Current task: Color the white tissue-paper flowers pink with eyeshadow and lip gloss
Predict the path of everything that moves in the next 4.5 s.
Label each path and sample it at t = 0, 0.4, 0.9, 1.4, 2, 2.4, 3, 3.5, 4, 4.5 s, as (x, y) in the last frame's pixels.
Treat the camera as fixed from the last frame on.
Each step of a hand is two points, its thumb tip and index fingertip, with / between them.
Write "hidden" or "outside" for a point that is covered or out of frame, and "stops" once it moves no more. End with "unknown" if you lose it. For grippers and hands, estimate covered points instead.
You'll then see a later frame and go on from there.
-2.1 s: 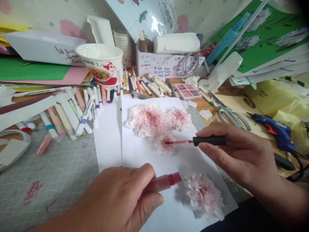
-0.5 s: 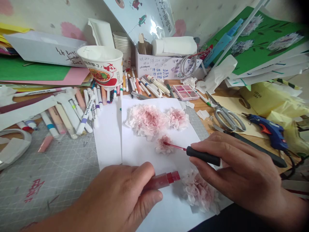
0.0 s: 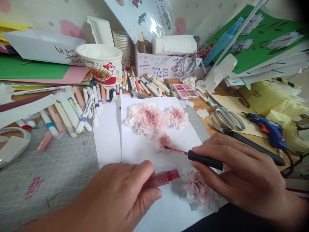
lip gloss applicator wand with black cap: (194, 156) (193, 156) (194, 158) (195, 154) (194, 151) (195, 150) (196, 148) (194, 151) (221, 143) (208, 156)
pink lip gloss tube: (159, 179) (159, 179) (159, 179) (159, 179) (157, 179) (157, 179) (157, 179) (157, 180) (154, 174) (154, 174)
left hand: (160, 186)/(145, 190) (159, 185)/(145, 190) (158, 186)/(146, 189) (159, 186)/(143, 192) (162, 187)/(143, 192) (161, 186)/(140, 191) (163, 189)/(140, 194) (161, 188)/(140, 194) (159, 181)/(138, 191) (159, 181)/(138, 194)
right hand: (195, 159)/(197, 159) (193, 161)/(195, 158) (194, 161)/(196, 157) (196, 158)/(196, 152) (195, 156)/(196, 152) (196, 156)/(199, 152) (196, 155)/(199, 151) (196, 158)/(198, 154) (220, 145)/(226, 143) (208, 161)/(211, 158)

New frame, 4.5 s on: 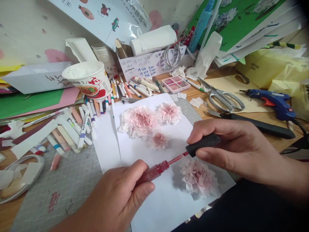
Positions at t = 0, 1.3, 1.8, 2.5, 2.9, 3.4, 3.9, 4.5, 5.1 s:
lip gloss applicator wand with black cap: (192, 149) (169, 157) (169, 159) (166, 161) (165, 161) (173, 155) (166, 159) (166, 160) (166, 157)
pink lip gloss tube: (152, 173) (165, 182) stops
left hand: (155, 179)/(140, 194) (162, 194)/(148, 196) (161, 194)/(152, 194) (160, 193)/(153, 192) (160, 193)/(154, 192) (161, 191)/(153, 191) (161, 192)/(154, 190) (160, 193)/(154, 191) (158, 194)/(153, 192)
right hand: (191, 154)/(195, 150) (173, 164)/(172, 158) (172, 161)/(173, 159) (168, 163)/(174, 164) (165, 159)/(176, 164) (177, 155)/(175, 153) (169, 157)/(170, 160) (168, 158)/(170, 161) (167, 159)/(170, 159)

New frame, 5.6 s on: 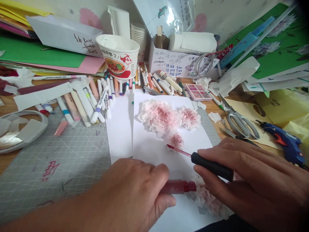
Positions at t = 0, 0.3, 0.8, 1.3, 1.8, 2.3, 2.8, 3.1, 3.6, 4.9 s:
lip gloss applicator wand with black cap: (197, 159) (195, 158) (194, 153) (188, 156) (188, 156) (187, 158) (185, 160) (187, 161) (203, 163) (203, 160)
right hand: (197, 157)/(203, 163) (199, 158)/(205, 163) (199, 153)/(202, 158) (191, 156)/(193, 160) (187, 156)/(194, 163) (183, 159)/(198, 167) (181, 161)/(194, 168) (187, 162)/(198, 167) (206, 167)/(209, 162) (203, 163)/(207, 160)

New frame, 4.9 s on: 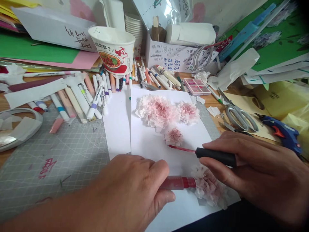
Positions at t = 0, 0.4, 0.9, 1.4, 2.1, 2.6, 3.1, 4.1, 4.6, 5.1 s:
lip gloss applicator wand with black cap: (202, 153) (204, 151) (205, 152) (207, 152) (208, 144) (202, 137) (201, 130) (197, 140) (204, 136) (208, 135)
right hand: (202, 155)/(206, 153) (203, 153)/(208, 150) (207, 156)/(211, 152) (207, 157)/(212, 152) (207, 147)/(211, 144) (201, 134)/(203, 138) (199, 124)/(201, 129) (197, 141)/(202, 142) (204, 135)/(207, 140) (207, 134)/(211, 139)

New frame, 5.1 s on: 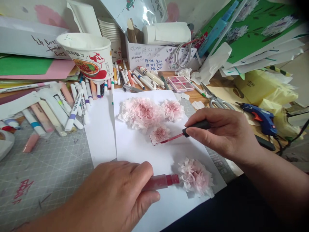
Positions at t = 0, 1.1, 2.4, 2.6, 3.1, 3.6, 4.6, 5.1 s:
lip gloss applicator wand with black cap: (187, 131) (191, 135) (193, 132) (190, 130) (194, 131) (195, 131) (192, 131) (189, 135)
right hand: (186, 130)/(190, 134) (189, 134)/(195, 137) (190, 130)/(193, 133) (187, 130)/(191, 132) (190, 130)/(194, 132) (191, 131)/(195, 132) (190, 131)/(193, 132) (187, 137)/(192, 138)

